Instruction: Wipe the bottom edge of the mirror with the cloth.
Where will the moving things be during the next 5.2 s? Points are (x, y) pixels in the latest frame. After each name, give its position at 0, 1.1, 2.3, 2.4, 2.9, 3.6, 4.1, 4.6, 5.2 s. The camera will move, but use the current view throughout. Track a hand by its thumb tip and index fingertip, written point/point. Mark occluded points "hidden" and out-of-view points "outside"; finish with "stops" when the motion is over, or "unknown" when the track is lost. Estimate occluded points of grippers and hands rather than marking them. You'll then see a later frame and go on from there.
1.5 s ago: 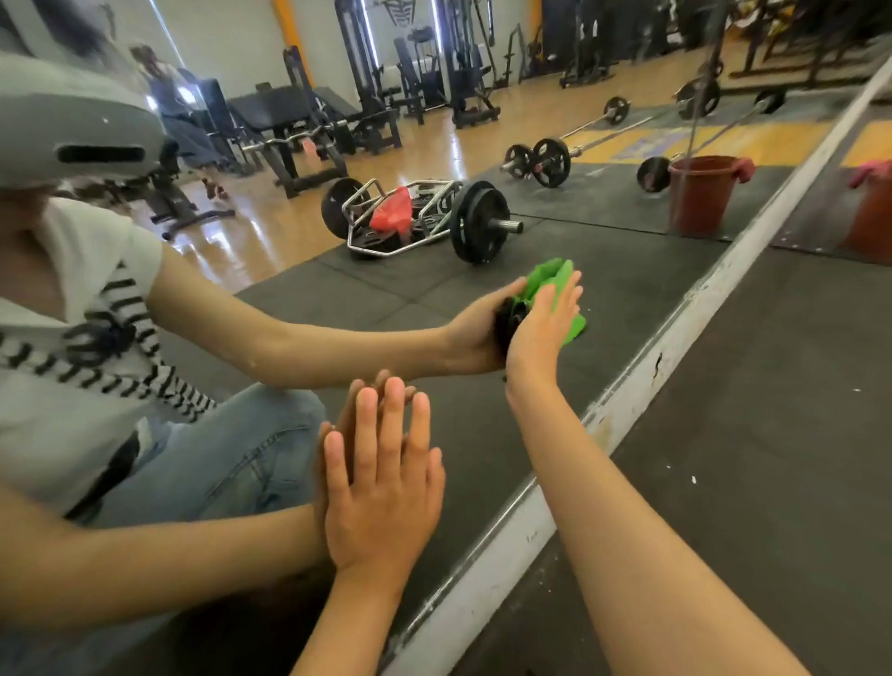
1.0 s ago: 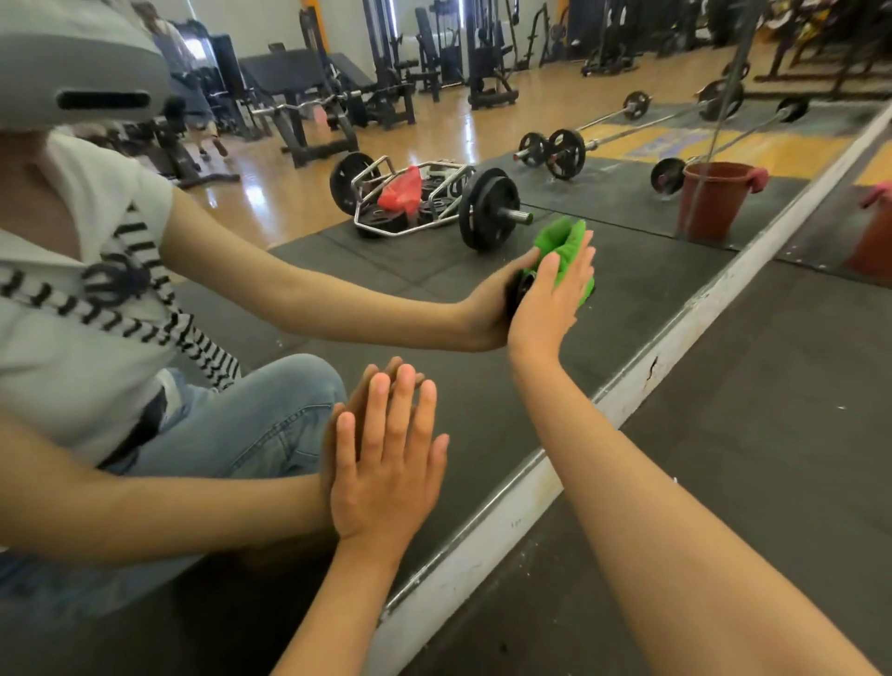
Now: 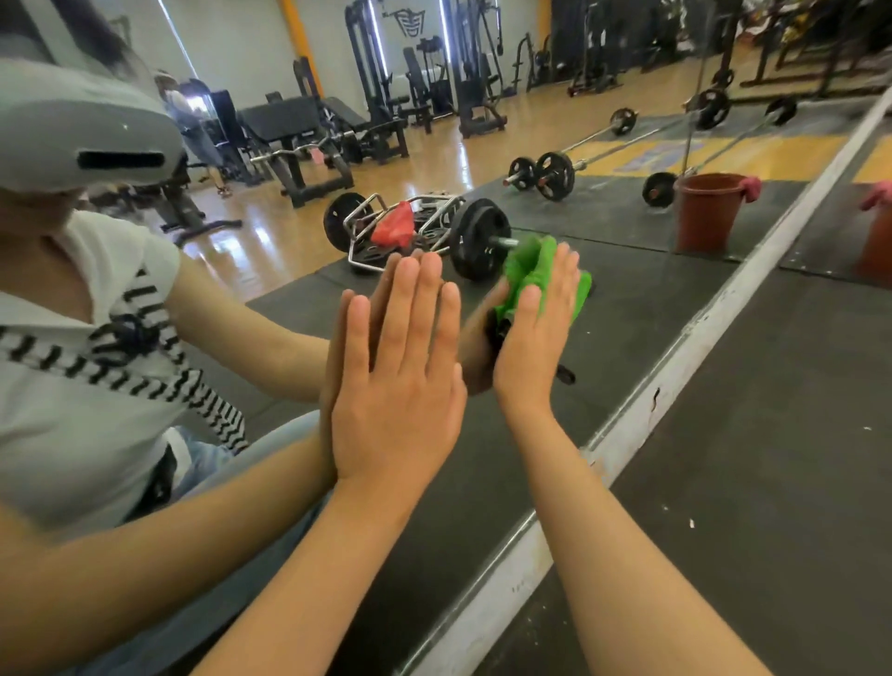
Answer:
green cloth with black trim: (549, 282) (544, 496) (575, 404) (566, 350) (571, 334) (570, 339) (582, 333) (580, 394) (580, 408)
left hand: (450, 353)/(442, 269) (493, 384)/(461, 274) (532, 363)/(533, 282) (537, 335)/(532, 260) (524, 326)/(522, 255) (521, 326)/(520, 260) (523, 327)/(517, 263) (536, 329)/(515, 257) (531, 332)/(526, 257)
right hand: (533, 287)/(561, 251) (531, 485)/(555, 473) (569, 392)/(591, 379) (549, 345)/(580, 318) (549, 336)/(581, 298) (553, 339)/(577, 298) (574, 335)/(596, 297) (567, 393)/(589, 369) (572, 392)/(599, 388)

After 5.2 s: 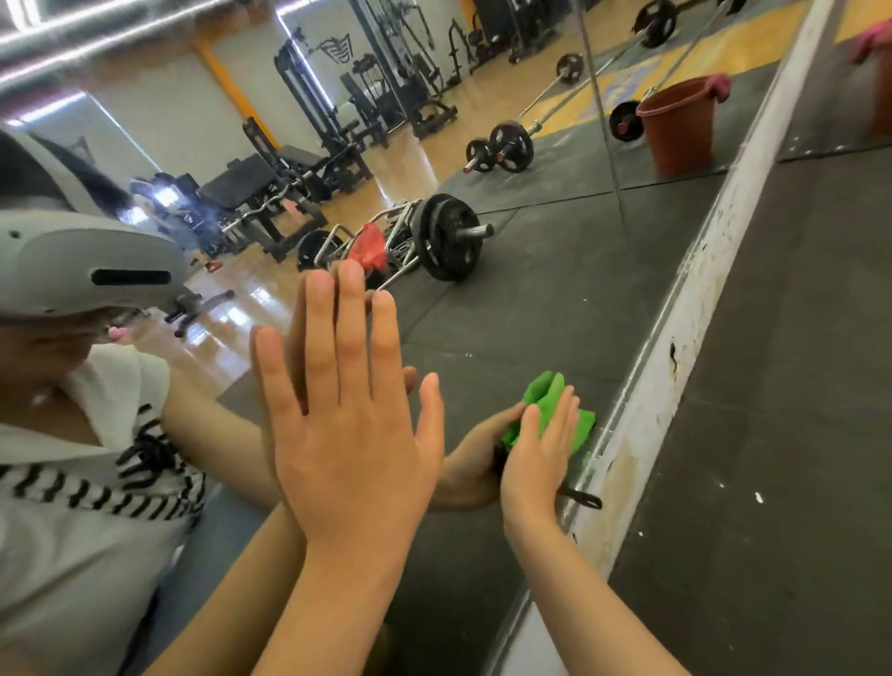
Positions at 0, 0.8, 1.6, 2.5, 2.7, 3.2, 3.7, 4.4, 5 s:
green cloth with black trim: (557, 415) (468, 323) (465, 59) (494, 212) (548, 173) (579, 184) (593, 187) (598, 224) (565, 368)
left hand: (419, 364)/(360, 271) (398, 349)/(341, 276) (379, 339)/(302, 263) (382, 335)/(303, 265) (380, 333)/(306, 258) (466, 292)/(427, 195) (463, 294)/(439, 204) (466, 290)/(450, 199) (467, 290)/(455, 199)
right hand: (540, 401)/(576, 383) (442, 353)/(456, 277) (410, 127)/(432, 63) (447, 257)/(474, 185) (513, 198)/(534, 150) (535, 206)/(555, 158) (535, 208)/(562, 166) (564, 236)/(587, 205) (538, 377)/(567, 345)

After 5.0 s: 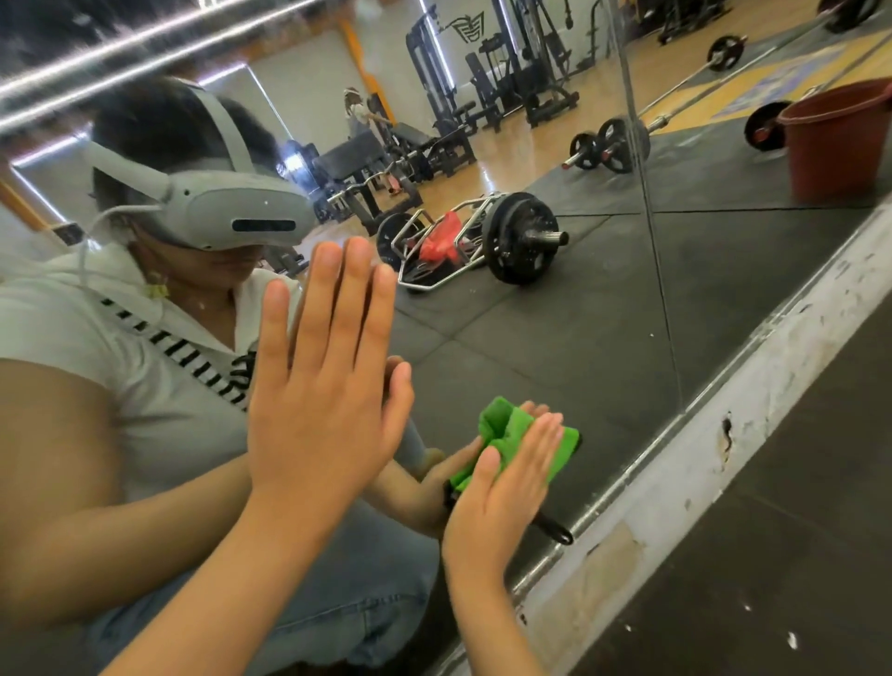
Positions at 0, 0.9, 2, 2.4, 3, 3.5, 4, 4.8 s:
green cloth with black trim: (527, 446) (597, 488) (676, 350) (688, 382) (788, 532) outside outside outside
left hand: (394, 348)/(376, 251) (394, 347)/(376, 249) (394, 347)/(371, 252) (393, 350)/(370, 251) (398, 349)/(374, 252) (497, 394)/(497, 294) (745, 622)/(748, 540) outside
right hand: (494, 447)/(546, 416) (579, 473)/(619, 469) (665, 350)/(694, 337) (669, 383)/(694, 374) (577, 289)/(605, 244) (659, 468)/(676, 434) (827, 619)/(854, 578) outside

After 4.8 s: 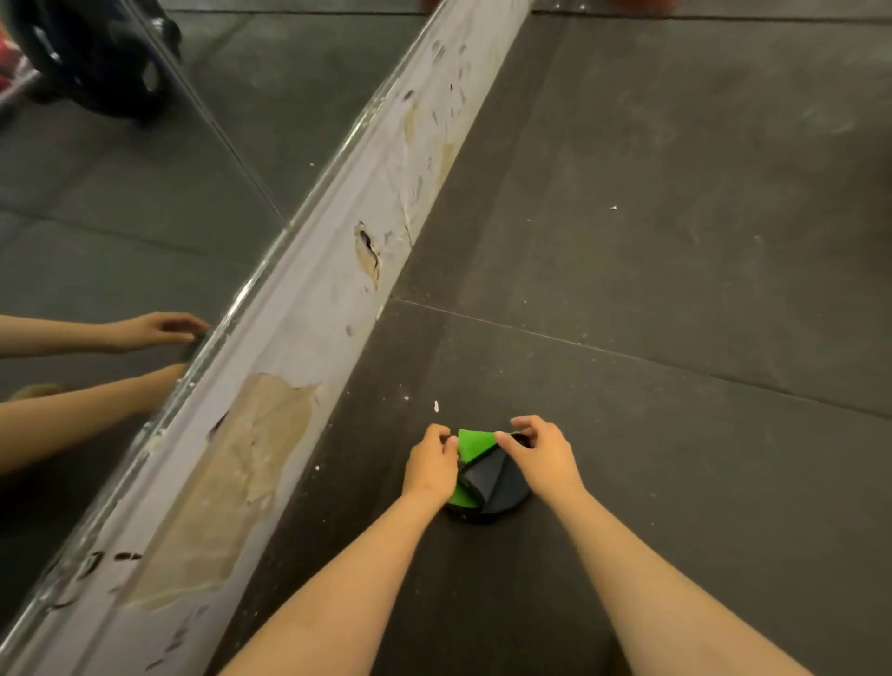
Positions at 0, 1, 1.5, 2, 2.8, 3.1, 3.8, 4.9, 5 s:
green cloth with black trim: (485, 471) hidden hidden hidden outside hidden hidden hidden hidden
left hand: (454, 440)/(450, 436) (204, 284)/(191, 284) outside unknown
right hand: (495, 436)/(509, 423) (254, 287)/(283, 244) outside outside (159, 171)/(217, 156) outside unknown

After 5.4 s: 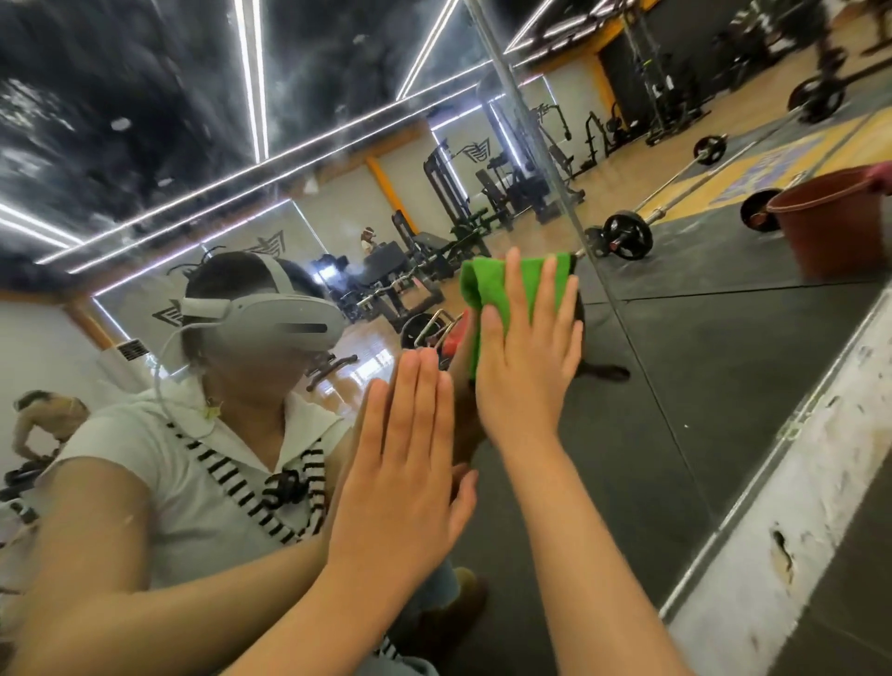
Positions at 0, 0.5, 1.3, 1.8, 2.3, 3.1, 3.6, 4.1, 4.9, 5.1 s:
green cloth with black trim: (521, 300) (565, 315) (651, 415) (677, 468) (681, 515) (523, 461) (534, 397) outside hidden hidden
left hand: (465, 454)/(433, 359) (477, 451)/(433, 358) (479, 453)/(436, 358) (479, 453)/(438, 359) (483, 453)/(439, 357) (484, 459)/(436, 360) (498, 442)/(450, 351) outside/(252, 83) unknown
right hand: (493, 310)/(519, 250) (553, 318)/(582, 268) (640, 415)/(675, 389) (662, 459)/(695, 440) (661, 507)/(699, 505) (496, 470)/(530, 418) (528, 400)/(523, 356) outside unknown

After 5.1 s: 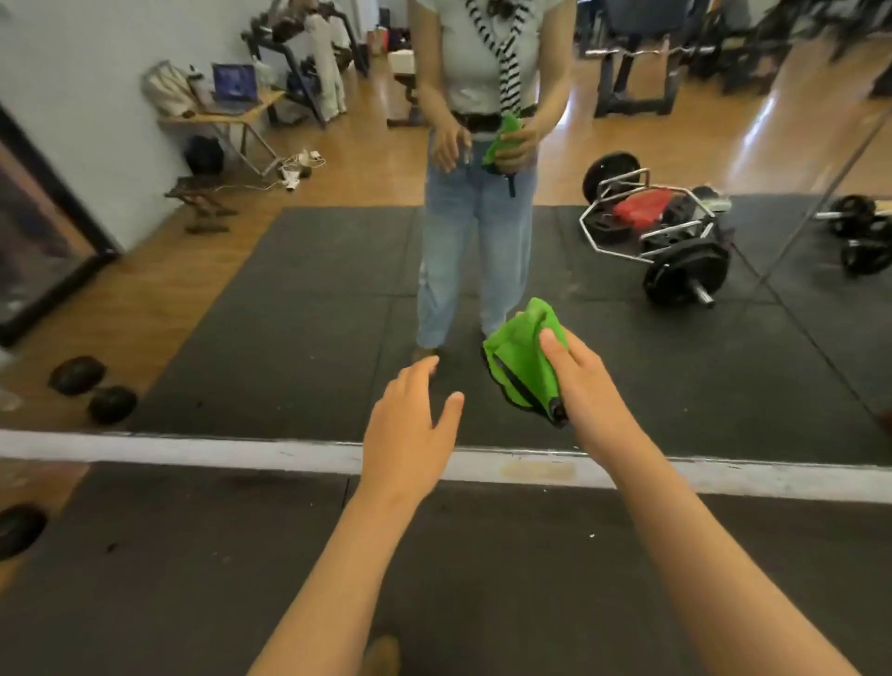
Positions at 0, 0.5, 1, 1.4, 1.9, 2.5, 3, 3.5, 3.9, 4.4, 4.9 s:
green cloth with black trim: (527, 360) (281, 473) outside outside outside outside outside outside outside outside outside
left hand: (454, 389)/(434, 353) (258, 481)/(236, 459) outside outside outside outside outside outside outside outside outside
right hand: (537, 331)/(515, 318) (286, 426)/(248, 439) outside outside (14, 487)/(7, 496) outside (21, 449)/(30, 442) outside outside outside outside

